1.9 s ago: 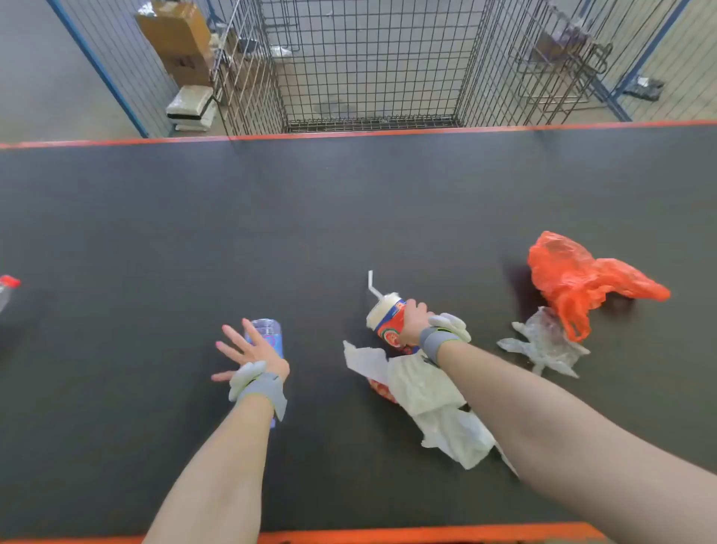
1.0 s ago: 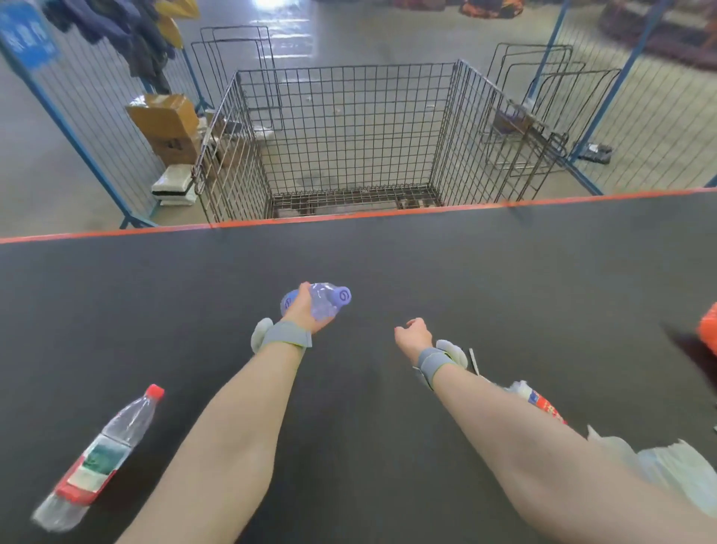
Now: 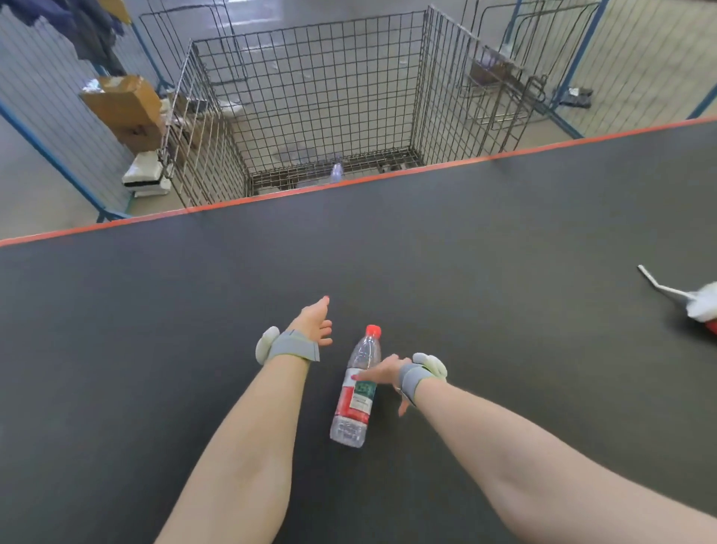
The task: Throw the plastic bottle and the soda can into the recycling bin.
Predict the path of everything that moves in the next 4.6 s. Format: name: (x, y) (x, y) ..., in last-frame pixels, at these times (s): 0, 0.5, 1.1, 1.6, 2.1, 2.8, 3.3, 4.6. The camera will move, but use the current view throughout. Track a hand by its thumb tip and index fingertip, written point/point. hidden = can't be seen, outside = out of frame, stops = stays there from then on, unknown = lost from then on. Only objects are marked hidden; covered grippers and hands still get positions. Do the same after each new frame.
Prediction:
red-capped water bottle with red and green label: (357, 389) (368, 363) (321, 150) hidden hidden hidden hidden hidden
left hand: (330, 297)/(322, 311) (339, 323)/(332, 333) (298, 298)/(303, 310) (322, 325)/(320, 331) (365, 378)/(305, 355) (304, 364)/(271, 355) (294, 360)/(264, 355) (186, 397)/(151, 395)
right hand: (354, 374)/(396, 362) (351, 354)/(392, 348) (316, 181)/(341, 191) (332, 238)/(353, 239) (335, 357)/(367, 311) (335, 340)/(354, 316) (325, 346)/(344, 318) (198, 393)/(216, 346)

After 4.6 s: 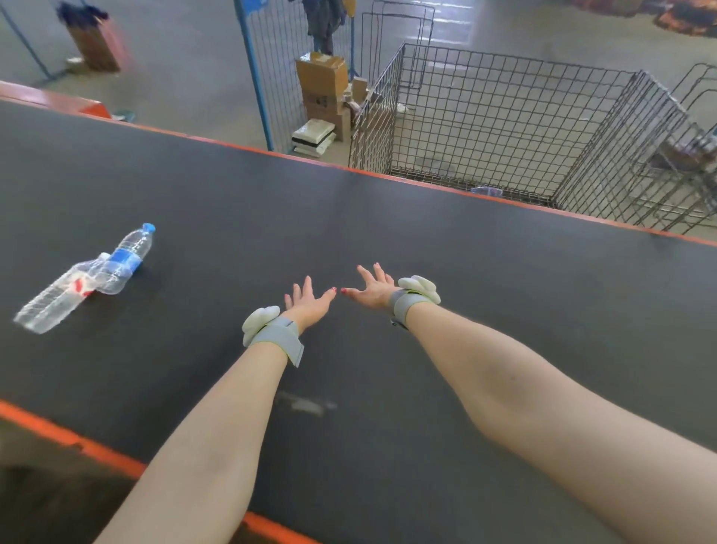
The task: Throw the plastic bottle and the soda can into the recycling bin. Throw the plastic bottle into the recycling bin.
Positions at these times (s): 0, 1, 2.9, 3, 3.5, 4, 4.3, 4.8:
clear white-capped bottle with red and white label: (62, 296) (239, 322) hidden hidden hidden hidden hidden hidden
clear white-capped bottle with red and white label: hidden hidden hidden hidden (284, 331) (284, 331) (442, 404) (503, 390)
left hand: (332, 288)/(305, 278) (254, 355)/(219, 321) (496, 187)/(463, 190) (496, 195)/(462, 193) (482, 258)/(445, 250) (424, 377)/(408, 339) (421, 407)/(440, 359) (454, 371)/(442, 332)
right hand: (343, 290)/(361, 267) (299, 307)/(318, 289) (513, 164)/(515, 183) (512, 167)/(515, 185) (502, 239)/(516, 248) (463, 353)/(489, 346) (454, 426)/(472, 372) (501, 403)/(521, 376)

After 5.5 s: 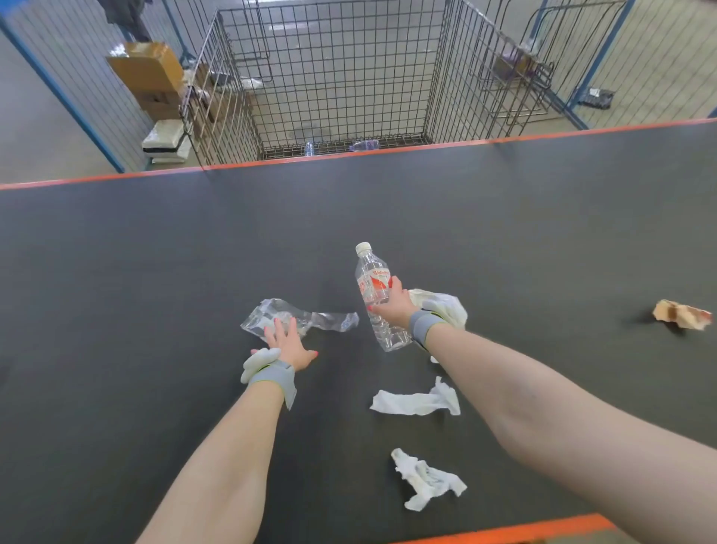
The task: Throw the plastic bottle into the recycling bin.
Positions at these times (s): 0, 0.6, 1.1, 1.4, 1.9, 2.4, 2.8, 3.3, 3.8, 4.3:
clear white-capped bottle with red and white label: (380, 297) (357, 234) (315, 144) stops
crushed cola bottle with red label: hidden (60, 374) (60, 374) (60, 374) (60, 374) (418, 312) (439, 303) (431, 281) (377, 241) (313, 126)
pink snack wrapper: hidden hidden (133, 382) (133, 382) (133, 382) (133, 382) (133, 382) (509, 340) (560, 301) (560, 301)
left hand: (315, 350)/(289, 317) (321, 278)/(301, 263) (297, 236)/(279, 231) (306, 266)/(282, 256) (380, 341)/(339, 303) (423, 311)/(407, 299) (439, 301)/(425, 287) (429, 281)/(419, 272) (378, 239)/(375, 240) (343, 150)/(322, 152)
right hand: (368, 305)/(394, 279) (343, 237)/(374, 232) (302, 74)/(321, 103) (309, 150)/(328, 168) (374, 242)/(392, 250) (450, 276)/(464, 279) (475, 334)/(500, 330) (479, 310)/(498, 294) (415, 236)/(427, 224) (370, 167)/(383, 162)

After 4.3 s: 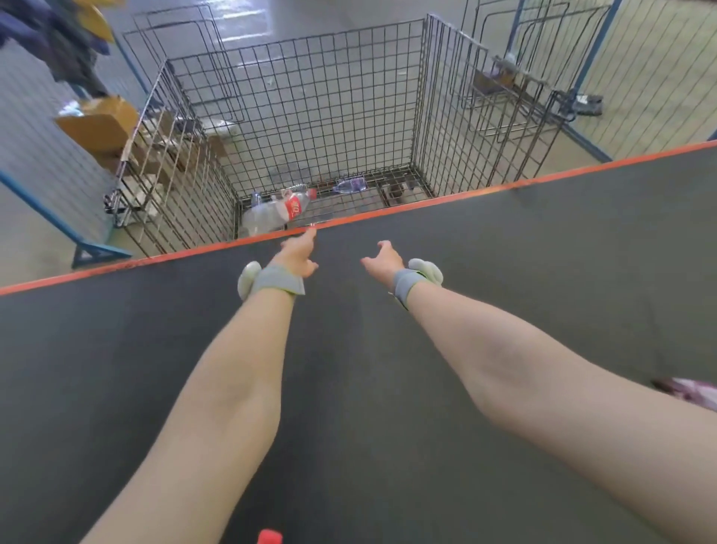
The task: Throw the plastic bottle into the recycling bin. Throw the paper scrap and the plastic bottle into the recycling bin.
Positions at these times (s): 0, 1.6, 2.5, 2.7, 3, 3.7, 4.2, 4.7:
red-capped water bottle with red and green label: (269, 537) (474, 439) (308, 203) stops
left hand: (325, 239)/(298, 238) (431, 490)/(405, 484) (266, 338)/(261, 348) (265, 370)/(267, 379) (292, 439)/(276, 442) outside/(292, 542) outside outside/(348, 512)
right hand: (364, 259)/(380, 245) (514, 512)/(555, 474) (305, 178)/(307, 188) (289, 259)/(317, 267) (333, 345)/(365, 349) outside/(400, 543) outside/(367, 539) (415, 540)/(426, 471)

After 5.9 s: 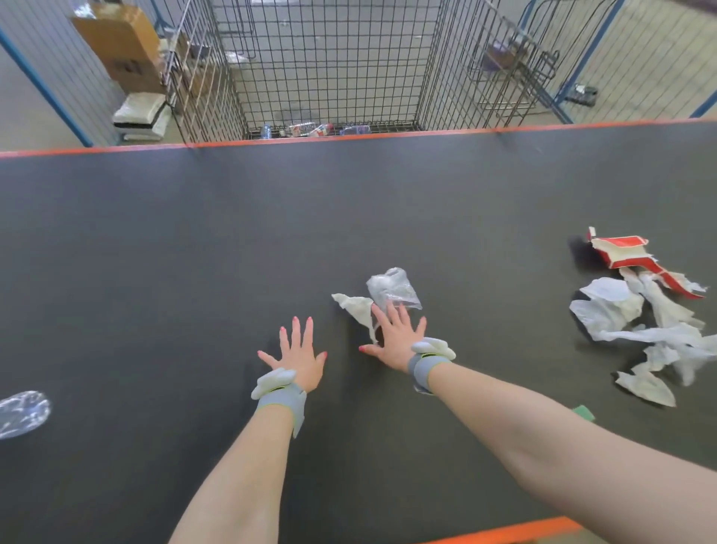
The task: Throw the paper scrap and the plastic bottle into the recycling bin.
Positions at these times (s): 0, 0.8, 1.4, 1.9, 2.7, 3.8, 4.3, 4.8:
bluish bottle with blue and red label: (20, 414) (20, 414) (273, 303) (279, 138) (277, 106) hidden hidden hidden
square bottle with pale label and green neck: hidden hidden outside outside outside (402, 286) (327, 100) hidden
left hand: (321, 350)/(308, 318) (245, 401)/(254, 333) (294, 290)/(263, 306) (281, 115)/(299, 136) (305, 218)/(287, 231) (336, 282)/(322, 289) (286, 229)/(284, 240) (357, 315)/(327, 308)
right hand: (362, 344)/(373, 302) (334, 354)/(336, 323) (356, 302)/(361, 272) (359, 187)/(369, 167) (341, 222)/(357, 208) (387, 265)/(427, 262) (345, 77)/(354, 110) (371, 230)/(386, 238)

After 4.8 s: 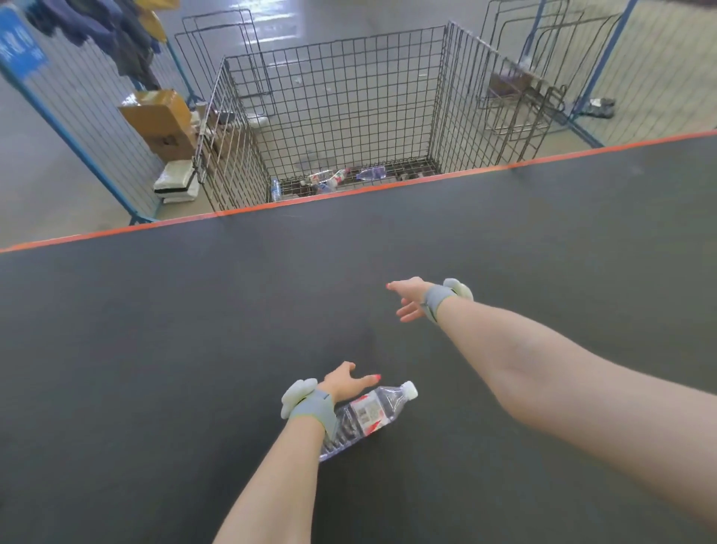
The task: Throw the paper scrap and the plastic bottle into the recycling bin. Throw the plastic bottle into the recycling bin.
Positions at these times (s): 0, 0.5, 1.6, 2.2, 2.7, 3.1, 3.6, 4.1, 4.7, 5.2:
clear white-capped bottle with red and white label: (362, 418) (453, 391) (330, 169) hidden hidden hidden hidden hidden hidden hidden
wide crumpled clear bottle with white cap: hidden hidden hidden hidden hidden (41, 508) (41, 508) (41, 508) (41, 508) (510, 398)
left hand: (380, 375)/(350, 366) (456, 414)/(440, 377) (324, 216)/(313, 232) (369, 346)/(367, 355) (366, 389)/(344, 347) (346, 415)/(323, 389) (340, 360)/(314, 340) (335, 341)/(310, 326) (314, 451)/(304, 396) (374, 399)/(354, 356)
right hand: (385, 287)/(401, 290) (474, 317)/(482, 322) (361, 209)/(374, 206) (408, 337)/(420, 324) (399, 387)/(413, 338) (390, 437)/(400, 378) (379, 367)/(392, 320) (372, 343)/(383, 302) (367, 429)/(373, 364) (482, 387)/(487, 361)

